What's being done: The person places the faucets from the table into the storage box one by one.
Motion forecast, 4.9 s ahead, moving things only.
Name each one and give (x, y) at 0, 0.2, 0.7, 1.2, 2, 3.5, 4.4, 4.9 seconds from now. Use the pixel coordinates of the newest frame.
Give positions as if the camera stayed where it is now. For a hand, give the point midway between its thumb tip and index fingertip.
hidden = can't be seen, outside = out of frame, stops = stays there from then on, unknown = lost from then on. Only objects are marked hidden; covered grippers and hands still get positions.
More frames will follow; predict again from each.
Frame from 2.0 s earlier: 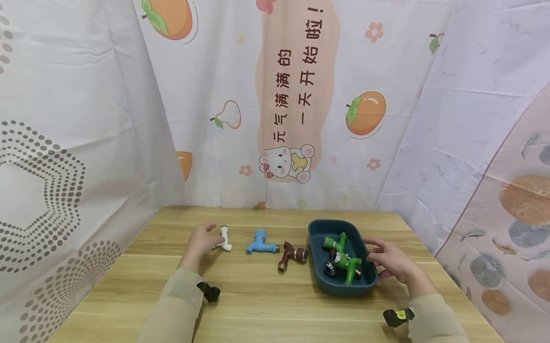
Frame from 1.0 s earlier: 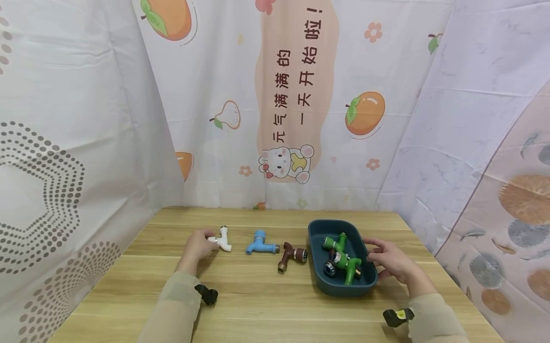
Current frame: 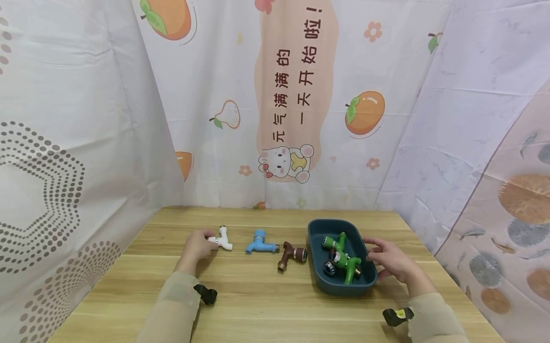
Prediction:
white faucet: (223, 240) (223, 240) (223, 239) (225, 235) (232, 226) (250, 223) (270, 222) (281, 223)
left hand: (211, 244) (211, 244) (212, 243) (216, 239) (221, 228) (240, 225) (261, 224) (272, 225)

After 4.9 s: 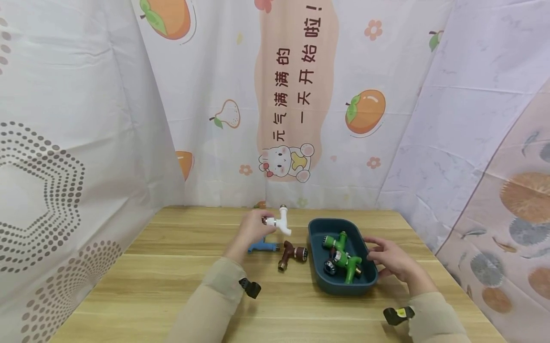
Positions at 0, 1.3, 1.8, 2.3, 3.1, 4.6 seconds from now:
white faucet: (281, 222) (315, 230) (324, 232) (335, 234) (347, 249) (347, 249)
left hand: (273, 224) (307, 229) (316, 231) (328, 232) (337, 233) (327, 223)

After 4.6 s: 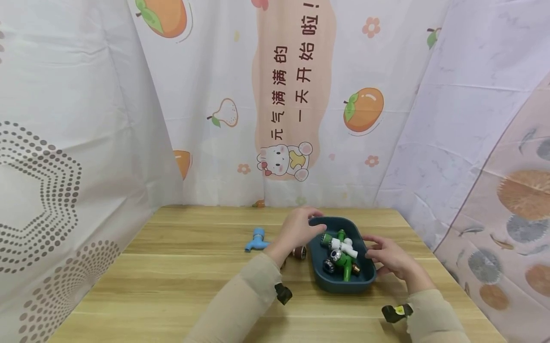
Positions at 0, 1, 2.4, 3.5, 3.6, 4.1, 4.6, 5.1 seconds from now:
left hand: (325, 222) (299, 210) (267, 218) (265, 229) (264, 230) (263, 232) stops

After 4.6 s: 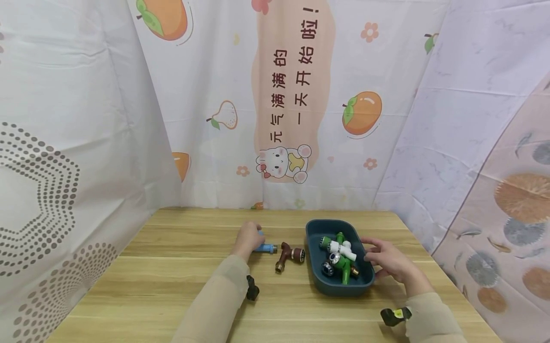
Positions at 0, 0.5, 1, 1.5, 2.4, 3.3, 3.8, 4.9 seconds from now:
light blue faucet: (262, 247) (261, 247) (261, 246) (262, 242) (271, 231) (286, 223) (294, 224) (322, 242)
left hand: (259, 236) (258, 237) (258, 236) (259, 231) (269, 219) (287, 208) (296, 210) (324, 228)

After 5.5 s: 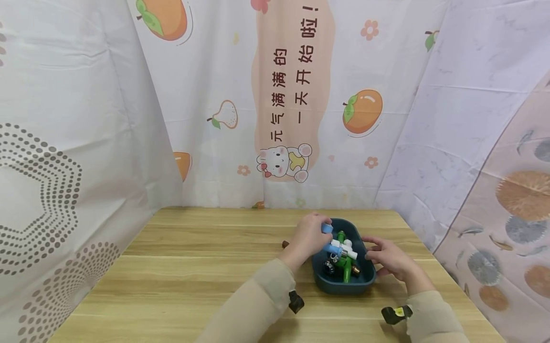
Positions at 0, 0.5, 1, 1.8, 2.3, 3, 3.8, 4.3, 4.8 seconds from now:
left hand: (332, 231) (336, 224) (340, 221) (330, 218) (321, 211) (305, 214) (293, 232) (291, 244) (289, 250)

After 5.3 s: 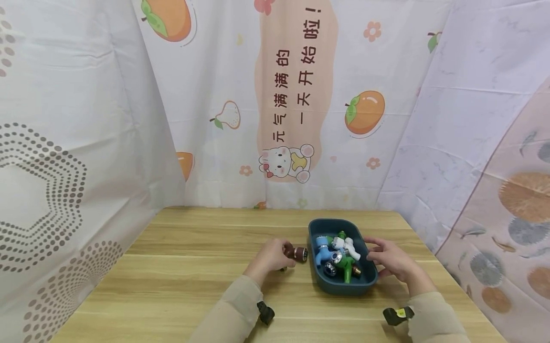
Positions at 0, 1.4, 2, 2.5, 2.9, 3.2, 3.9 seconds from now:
brown faucet: (291, 252) (289, 251) (288, 237) (287, 228) (285, 222) stops
left hand: (292, 260) (286, 258) (286, 244) (285, 235) (283, 229) stops

